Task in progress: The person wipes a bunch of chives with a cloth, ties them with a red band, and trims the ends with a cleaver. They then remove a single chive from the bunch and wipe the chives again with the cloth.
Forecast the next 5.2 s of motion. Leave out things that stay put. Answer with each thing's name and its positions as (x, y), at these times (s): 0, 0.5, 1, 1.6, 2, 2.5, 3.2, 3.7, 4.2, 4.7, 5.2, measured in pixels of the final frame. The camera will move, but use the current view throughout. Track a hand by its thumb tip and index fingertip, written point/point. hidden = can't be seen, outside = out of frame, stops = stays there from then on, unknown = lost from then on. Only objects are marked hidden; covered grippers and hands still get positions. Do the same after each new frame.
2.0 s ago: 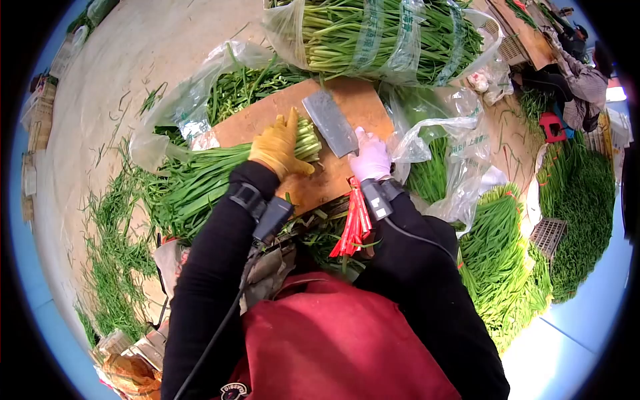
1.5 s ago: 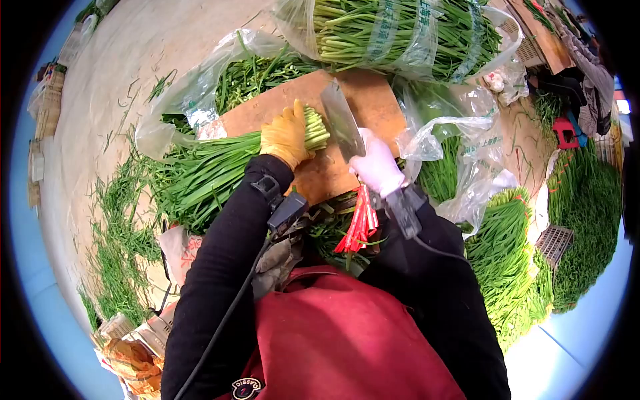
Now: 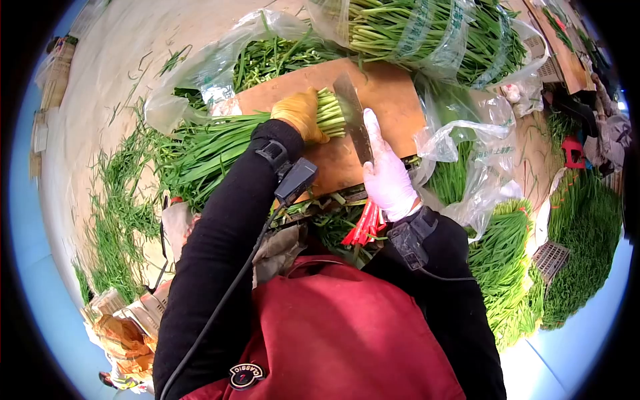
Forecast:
bunch of chives tied with a red band: (240, 138) (239, 140) (238, 139) (240, 139) (242, 137) (239, 131) (213, 134) (164, 171) (146, 175) (122, 231) (182, 350)
steel cleaver with a dark handle: (353, 120) (343, 116) (334, 108) (338, 115) (335, 106) (342, 119) (350, 116) (354, 121) (257, 80) (328, 127) (328, 127)
pile of cut chive ends: hidden hidden hidden hidden (347, 100) (347, 100) (352, 94) (315, 107) (217, 70) (120, 163) hidden
left hand: (323, 140)/(311, 98) (322, 135)/(313, 107) (320, 135)/(313, 107) (320, 135)/(314, 104) (320, 134)/(315, 101) (320, 139)/(317, 92) (314, 129)/(314, 84) (178, 178)/(156, 110) (156, 185)/(141, 121) (126, 223)/(88, 150) (99, 367)/(71, 315)
right hand: (374, 166)/(371, 115) (367, 162)/(363, 112) (356, 143)/(348, 97) (352, 158)/(351, 113) (345, 153)/(347, 108) (350, 164)/(354, 123) (354, 158)/(361, 130) (330, 140)/(341, 126) (254, 93)/(258, 75) (260, 178)/(274, 125) (205, 333)/(165, 267)

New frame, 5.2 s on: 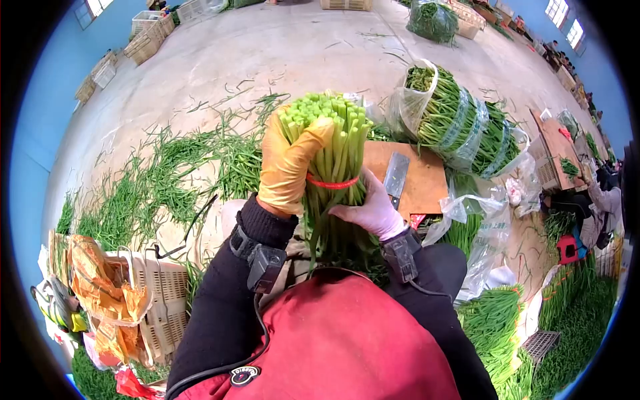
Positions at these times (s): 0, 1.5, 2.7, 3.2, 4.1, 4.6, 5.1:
bunch of chives tied with a red band: (332, 195) (423, 232) (415, 198) (429, 211) (437, 216) (428, 222) (415, 223)
single chive stalk: hidden hidden hidden hidden (487, 139) (574, 44) hidden
single chive stalk: hidden hidden hidden hidden (475, 141) (478, 134) (453, 139)
left hand: (328, 125)/(317, 105) (416, 236)/(418, 210) (402, 194)/(412, 177) (424, 226)/(431, 197) (431, 233)/(427, 198) (422, 240)/(423, 205) (409, 240)/(413, 201)
right hand: (331, 212)/(339, 158) (477, 167)/(476, 163) (415, 230)/(419, 204) (461, 209)/(459, 196) (506, 105)/(500, 103) (583, 60)/(578, 51) (450, 107)/(442, 117)

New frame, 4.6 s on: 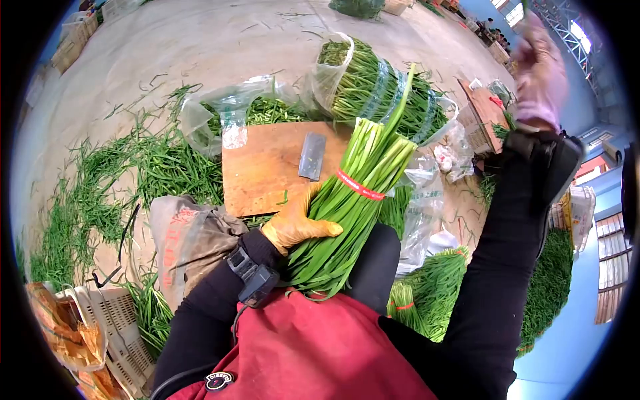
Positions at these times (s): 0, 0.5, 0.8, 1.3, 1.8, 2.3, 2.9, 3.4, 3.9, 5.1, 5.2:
bunch of chives tied with a red band: (348, 208) (332, 212) (319, 212) (266, 199) (256, 191) (260, 195) (253, 127) (286, 181) (276, 183) stops
single chive stalk: (400, 105) (365, 113) (355, 78) (558, 64) (319, 162) (195, 151) hidden hidden hidden hidden hidden
left hand: (343, 231)/(341, 189) (328, 234)/(329, 187) (309, 237)/(312, 183) (261, 210)/(253, 167) (253, 211)/(240, 164) (259, 205)/(244, 166) (248, 129)/(226, 110) (268, 197)/(267, 197) (237, 178)/(243, 162) (242, 174)/(240, 171) (242, 175)/(238, 168)
right hand: (534, 28)/(529, 20) (360, 74)/(351, 88) outside/(354, 8) unknown

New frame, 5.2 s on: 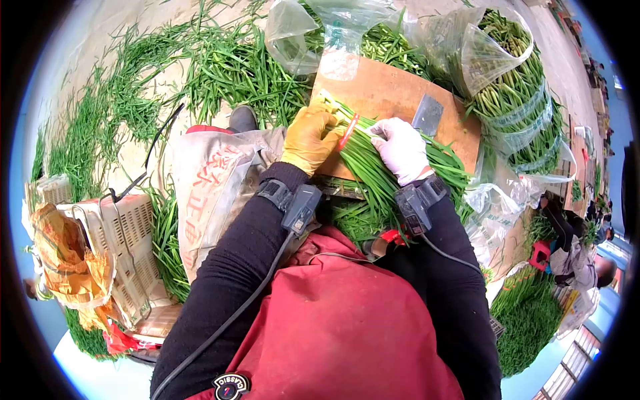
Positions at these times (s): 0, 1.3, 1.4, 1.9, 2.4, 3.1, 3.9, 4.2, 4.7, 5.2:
bunch of chives tied with a red band: (378, 160) (380, 156) (379, 155) (384, 158) (383, 156) (387, 161) (386, 159) (384, 153) (381, 150) (366, 154)
left hand: (339, 132)/(336, 122) (319, 109)/(324, 94) (322, 111)/(321, 103) (329, 120)/(313, 119) (242, 86)/(238, 90) (327, 133)/(326, 130) (280, 93)/(279, 89) (310, 118)/(300, 125) (310, 127)/(299, 126) (308, 130)/(306, 125)
right hand: (374, 140)/(375, 131) (359, 129)/(360, 121) (359, 129)/(361, 122) (358, 130)/(358, 126) (360, 132)/(359, 126) (354, 140)/(356, 124) (355, 138)/(354, 124) (337, 134)/(335, 127) (328, 135)/(324, 127) (324, 130)/(322, 125)

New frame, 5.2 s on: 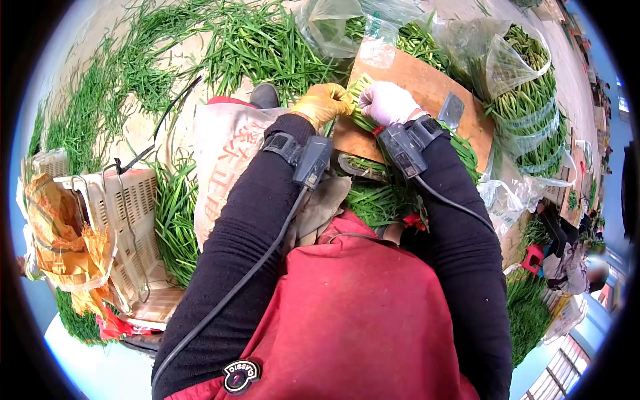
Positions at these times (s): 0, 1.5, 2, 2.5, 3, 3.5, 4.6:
bunch of chives tied with a red band: (405, 138) (424, 148) (414, 149) (486, 161) (509, 269) (511, 291) (519, 235)
left hand: (353, 109)/(350, 104) (329, 90)/(325, 82) (397, 141)/(392, 146) (481, 191)/(466, 118) (473, 285)/(489, 223) (474, 298)/(501, 246) (501, 256)/(517, 212)
right hand: (367, 111)/(364, 106) (280, 97)/(276, 59) (401, 146)/(413, 101) (498, 162)/(520, 124) (563, 266)/(592, 247) (576, 280)/(584, 274) (516, 270)/(529, 230)

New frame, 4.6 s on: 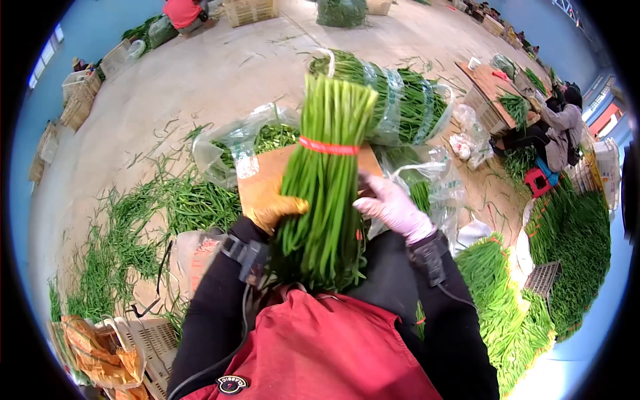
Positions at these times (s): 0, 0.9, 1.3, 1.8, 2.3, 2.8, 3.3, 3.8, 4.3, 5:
bunch of chives tied with a red band: (324, 185) (216, 305) (225, 305) (229, 309) (222, 313) (206, 325) (202, 328) stops
grey-brown cloth: (239, 251) (239, 251) (239, 251) (239, 251) (270, 273) (242, 278) (225, 269) (197, 253) (234, 280) (203, 242)
left hand: (308, 208)/(314, 175) (199, 308)/(200, 294) (210, 338)/(213, 318) (213, 335)/(221, 315) (206, 340)/(214, 320) (199, 353)/(203, 338) (191, 354)/(199, 339) unknown
right hand: (353, 205)/(349, 173) (256, 280)/(257, 271) (260, 274)/(261, 268) (270, 240)/(276, 240) (286, 244)/(288, 249) (259, 268)/(259, 266) (211, 240)/(212, 229) (222, 284)/(219, 281) (239, 267)/(226, 256) (193, 227)/(190, 222)

